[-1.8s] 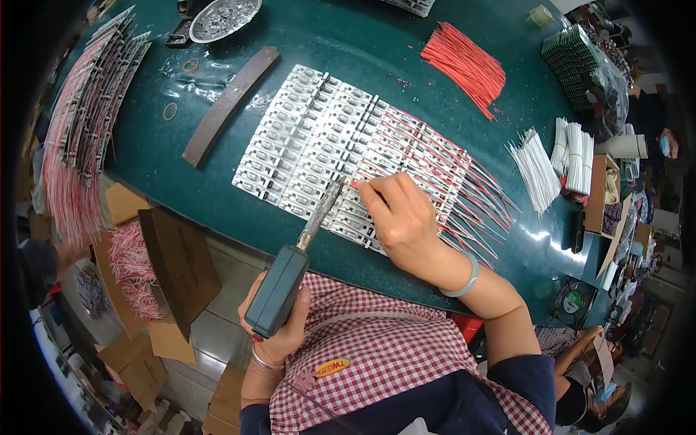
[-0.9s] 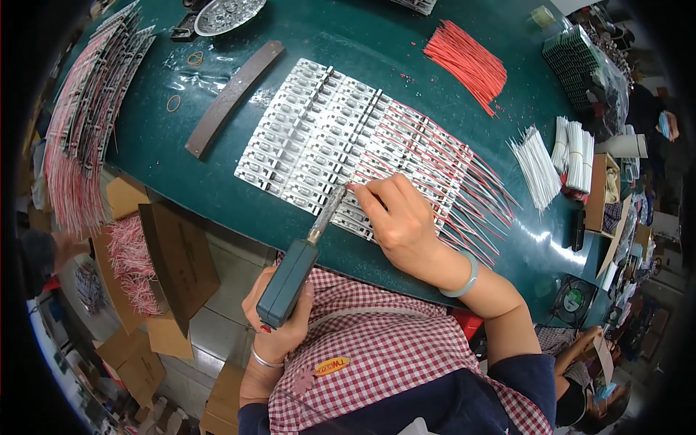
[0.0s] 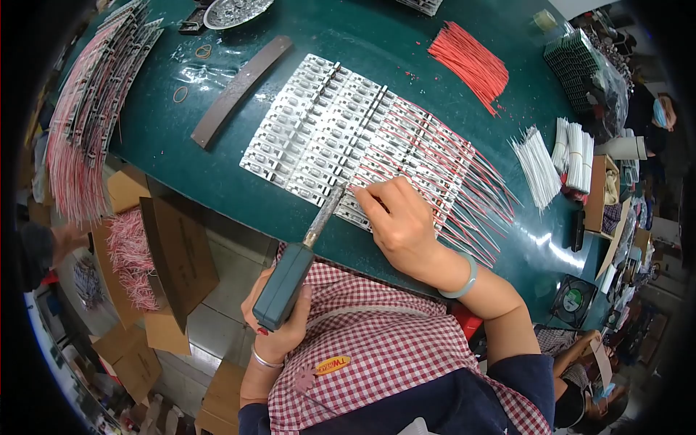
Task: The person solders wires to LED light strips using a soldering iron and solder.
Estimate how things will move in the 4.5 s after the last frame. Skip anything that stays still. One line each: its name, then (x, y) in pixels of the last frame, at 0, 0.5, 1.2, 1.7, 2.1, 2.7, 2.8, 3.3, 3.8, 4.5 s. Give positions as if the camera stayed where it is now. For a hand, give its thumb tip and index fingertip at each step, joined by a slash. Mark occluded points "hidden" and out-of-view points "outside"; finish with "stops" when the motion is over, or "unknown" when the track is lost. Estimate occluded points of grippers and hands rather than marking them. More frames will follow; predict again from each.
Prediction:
dark green soldering gun: (294, 263) (292, 263) (289, 274) (280, 278) (256, 275) (247, 260) (246, 261) (247, 259) (251, 265) (279, 273)
small bunch of red wires: hidden hidden hidden hidden hidden hidden hidden (471, 53) (447, 88) (390, 214)
left hand: (304, 290)/(294, 277) (303, 292)/(295, 281) (300, 298)/(291, 286) (296, 301)/(288, 289) (283, 293)/(270, 276) (273, 281)/(256, 261) (274, 284)/(258, 264) (275, 281)/(260, 259) (279, 289)/(256, 267) (296, 301)/(284, 288)
right hand: (376, 209)/(361, 189) (369, 209)/(363, 190) (367, 212)/(358, 198) (368, 219)/(360, 196) (387, 206)/(380, 190) (448, 64)/(454, 59) (447, 59)/(452, 58) (464, 53)/(461, 46) (435, 94)/(431, 91) (372, 221)/(357, 208)

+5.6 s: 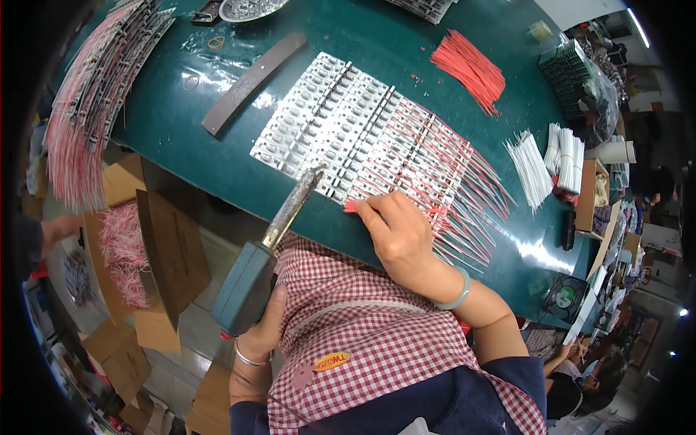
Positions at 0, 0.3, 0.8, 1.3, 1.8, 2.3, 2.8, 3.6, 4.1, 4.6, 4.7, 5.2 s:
dark green soldering gun: (256, 262) (227, 199) (288, 123) (308, 123) (299, 125) (294, 132) (302, 135) (285, 147) (295, 146) (282, 150) (279, 151) (287, 156)
small bunch of red wires: (391, 209) (411, 180) (402, 97) (403, 98) (402, 98) (399, 101) (396, 102) (392, 108) (392, 107) (392, 107) (391, 105) (389, 113)
left hand: (281, 289)/(262, 266) (261, 240)/(237, 207) (297, 162)/(281, 134) (313, 153)/(303, 140) (310, 157)/(299, 143) (303, 161)/(290, 145) (308, 164)/(297, 149) (296, 177)/(281, 156) (301, 175)/(289, 159) (294, 181)/(281, 162) (292, 181)/(278, 164) (293, 186)/(283, 171)
right hand: (375, 221)/(362, 202) (396, 192)/(385, 168) (384, 103)/(374, 87) (384, 107)/(373, 83) (383, 107)/(373, 84) (383, 113)/(371, 88) (377, 112)/(368, 88) (376, 121)/(365, 95) (371, 118)/(365, 95) (372, 119)/(363, 95) (374, 118)/(363, 94) (367, 124)/(363, 102)

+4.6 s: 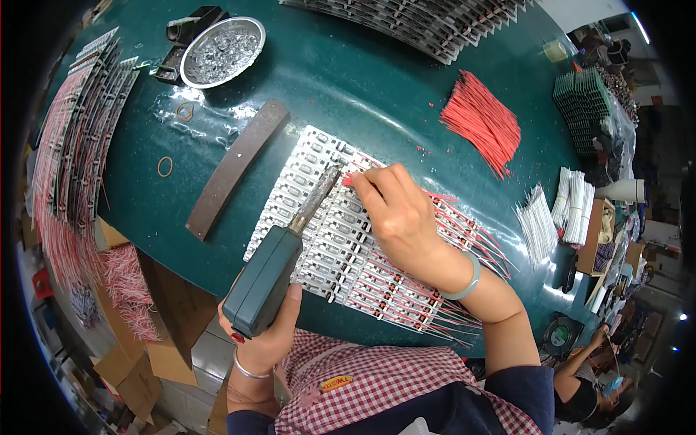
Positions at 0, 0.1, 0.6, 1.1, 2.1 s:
dark green soldering gun: (276, 253) (273, 256) (282, 259) (283, 259) (282, 269)
small bunch of red wires: (394, 187) (392, 187) (390, 196) (391, 196) (385, 205)
left hand: (293, 286)/(277, 268) (291, 288)/(275, 271) (293, 291)/(280, 277) (296, 293)/(283, 281) (291, 299)/(279, 288)
right hand: (371, 201)/(360, 175) (373, 201)/(359, 176) (365, 208)/(360, 186) (361, 207)/(358, 189) (360, 219)/(353, 196)

